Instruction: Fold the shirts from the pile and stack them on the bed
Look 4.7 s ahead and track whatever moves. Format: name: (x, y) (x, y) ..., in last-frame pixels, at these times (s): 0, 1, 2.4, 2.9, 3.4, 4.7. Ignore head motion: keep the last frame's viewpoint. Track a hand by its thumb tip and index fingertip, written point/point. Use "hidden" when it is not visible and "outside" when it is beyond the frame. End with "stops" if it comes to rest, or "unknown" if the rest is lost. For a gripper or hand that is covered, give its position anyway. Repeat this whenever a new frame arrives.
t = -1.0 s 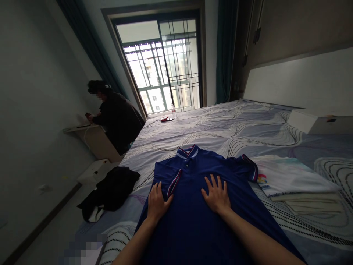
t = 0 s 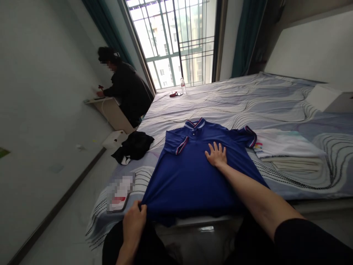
blue polo shirt: (200, 173) (196, 174) (201, 158) (199, 160) (195, 160) (196, 157)
left hand: (143, 205)/(144, 204) (181, 166)/(175, 156) (175, 145)/(171, 141) (175, 145)/(171, 141) (174, 142)/(173, 140) (178, 140)/(182, 138)
right hand: (206, 151)/(210, 144) (208, 166)/(210, 155) (251, 120)/(256, 118) (216, 123)/(221, 122) (212, 135)/(217, 130) (209, 141)/(209, 137)

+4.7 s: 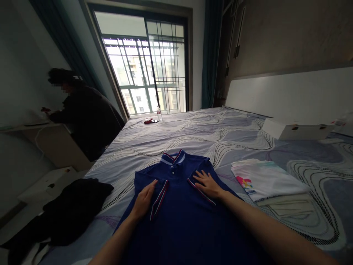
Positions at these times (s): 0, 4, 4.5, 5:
blue polo shirt: (179, 213) hidden hidden outside

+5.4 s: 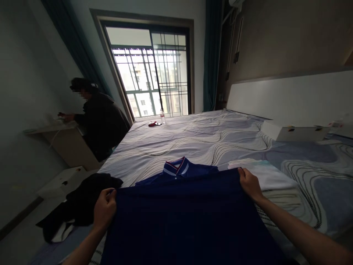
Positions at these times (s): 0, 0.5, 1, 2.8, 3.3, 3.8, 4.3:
blue polo shirt: (182, 217) (181, 203) (182, 200) (185, 233) (180, 225) (181, 224) (178, 223)
left hand: (116, 192)/(115, 191) (134, 170)/(133, 171) (146, 165)/(135, 162) (135, 264)/(136, 243) (165, 199)/(166, 189) (150, 190)/(149, 189) (148, 189)/(141, 185)
right hand: (239, 169)/(239, 176) (216, 157)/(218, 161) (209, 154)/(217, 154) (235, 242)/(231, 218) (190, 196)/(188, 186) (209, 174)/(210, 175) (199, 187)/(197, 176)

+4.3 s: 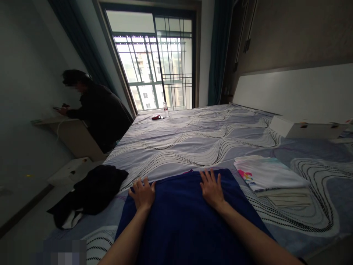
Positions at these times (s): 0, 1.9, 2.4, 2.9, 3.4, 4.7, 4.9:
blue polo shirt: (182, 215) (186, 226) (187, 226) (189, 222) (183, 206) stops
right hand: (203, 181)/(202, 170) outside/(254, 250) outside/(281, 264) (275, 211)/(266, 208) (234, 173)/(233, 175) (219, 179)/(222, 172) (189, 186)/(193, 173)

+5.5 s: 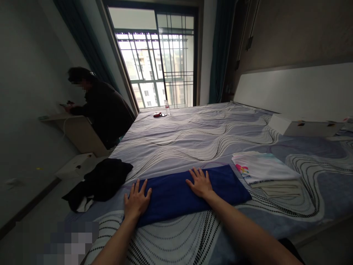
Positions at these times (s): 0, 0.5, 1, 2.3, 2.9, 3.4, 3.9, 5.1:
blue polo shirt: (182, 194) (185, 194) (183, 193) (181, 194) (181, 194) (198, 185) (211, 184) (184, 205)
left hand: (149, 188)/(145, 180) (148, 187)/(145, 180) (148, 188)/(145, 180) (137, 197)/(137, 186) (126, 197)/(128, 187) (126, 198)/(128, 187) (142, 191)/(138, 185) (154, 230)/(156, 209)
right hand: (186, 179)/(190, 169) (221, 167)/(221, 167) (205, 171)/(205, 161) (220, 190)/(217, 174) (134, 225)/(138, 199) (179, 169)/(176, 172) (223, 179)/(224, 174) (204, 198)/(204, 193)

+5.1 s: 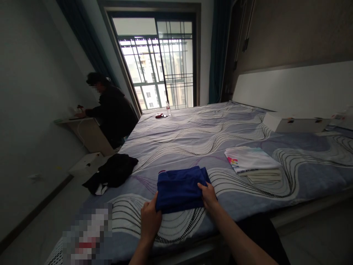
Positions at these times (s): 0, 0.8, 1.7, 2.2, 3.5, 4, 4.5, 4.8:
blue polo shirt: (181, 188) (187, 188) (188, 189) (188, 189) (187, 189) (186, 191) (210, 175) (244, 152)
left hand: (157, 207)/(158, 191) (160, 213)/(169, 191) (181, 181)/(178, 171) (181, 182)/(177, 172) (165, 180)/(161, 178) (169, 184)/(166, 187) (193, 170)/(191, 170) (225, 153)/(221, 151)
right hand: (197, 183)/(198, 180) (205, 183)/(204, 178) (186, 178)/(188, 170) (193, 176)/(197, 168) (202, 179)/(213, 174) (202, 180)/(205, 177) (227, 165)/(227, 160) (260, 145)/(262, 140)

